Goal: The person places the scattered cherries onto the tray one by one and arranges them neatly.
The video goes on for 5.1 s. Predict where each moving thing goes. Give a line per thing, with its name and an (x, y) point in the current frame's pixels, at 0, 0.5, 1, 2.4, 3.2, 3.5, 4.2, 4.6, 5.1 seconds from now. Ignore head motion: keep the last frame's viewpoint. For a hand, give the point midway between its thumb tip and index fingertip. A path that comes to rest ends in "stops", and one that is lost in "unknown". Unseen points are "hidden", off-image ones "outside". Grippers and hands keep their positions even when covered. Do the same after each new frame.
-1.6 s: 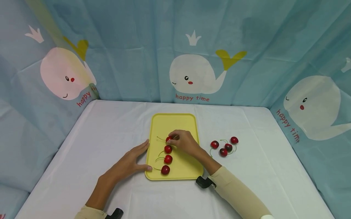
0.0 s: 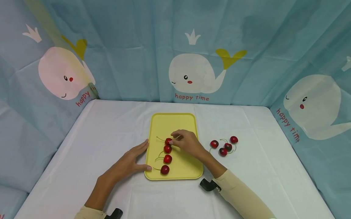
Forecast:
red cherry with stem: (234, 140) (234, 140) (234, 140) (234, 140) (234, 140) (234, 139) (234, 139) (233, 138) (225, 137)
right hand: (167, 140) (173, 142) (182, 142) (214, 137) (229, 136) (231, 138) (232, 139) (230, 138) (222, 137)

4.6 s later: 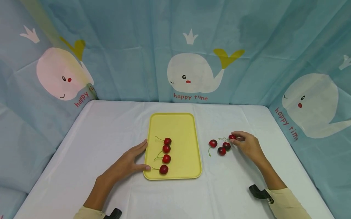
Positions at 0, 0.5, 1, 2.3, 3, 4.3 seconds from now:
red cherry with stem: (232, 137) (224, 137) (214, 137) (192, 139) (188, 141) (187, 142)
right hand: (229, 138) (221, 137) (210, 137) (186, 141) (182, 142) (183, 143)

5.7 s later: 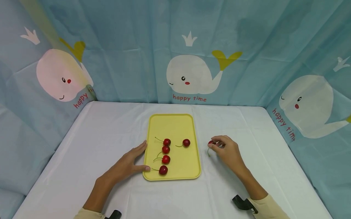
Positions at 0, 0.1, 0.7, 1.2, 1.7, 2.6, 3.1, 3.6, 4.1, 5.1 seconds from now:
dark red cherry with stem: (225, 147) (225, 147) (225, 147) (226, 146) (226, 146) (224, 143) (213, 143) (204, 145) (198, 147) (189, 150)
right hand: (207, 144) (210, 144) (221, 143) (222, 144) (223, 146) (221, 143) (210, 145) (200, 147) (194, 148) (185, 152)

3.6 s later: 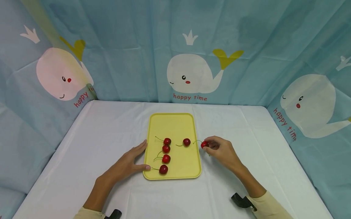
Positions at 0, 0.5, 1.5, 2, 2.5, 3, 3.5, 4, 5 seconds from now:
dark red cherry with stem: (205, 145) (198, 146) (190, 149) stops
right hand: (201, 147) (194, 148) (186, 152) (185, 152) (186, 150) (192, 149) (200, 149) (207, 149) (219, 153)

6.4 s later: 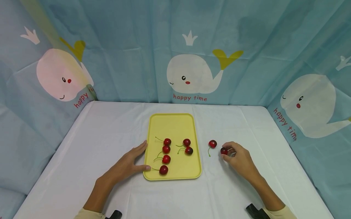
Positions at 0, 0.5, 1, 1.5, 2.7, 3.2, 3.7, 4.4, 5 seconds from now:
red cherry with stem: (224, 151) (223, 151) (221, 151) (214, 152) (195, 157) (192, 159) stops
right hand: (220, 153) (220, 152) (217, 153) (211, 154) (191, 160) (188, 162) (187, 164) (190, 161) (200, 156)

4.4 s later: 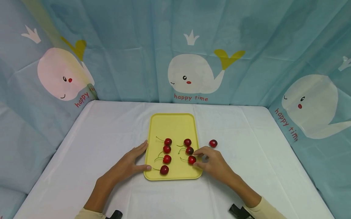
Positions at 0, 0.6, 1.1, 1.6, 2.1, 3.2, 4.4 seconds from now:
red cherry with stem: (213, 144) (213, 144) (213, 144) (213, 143) (213, 144) (214, 148) (207, 157)
right hand: (191, 162) (200, 156) (208, 150) (210, 147) (210, 145) (210, 150) (202, 160)

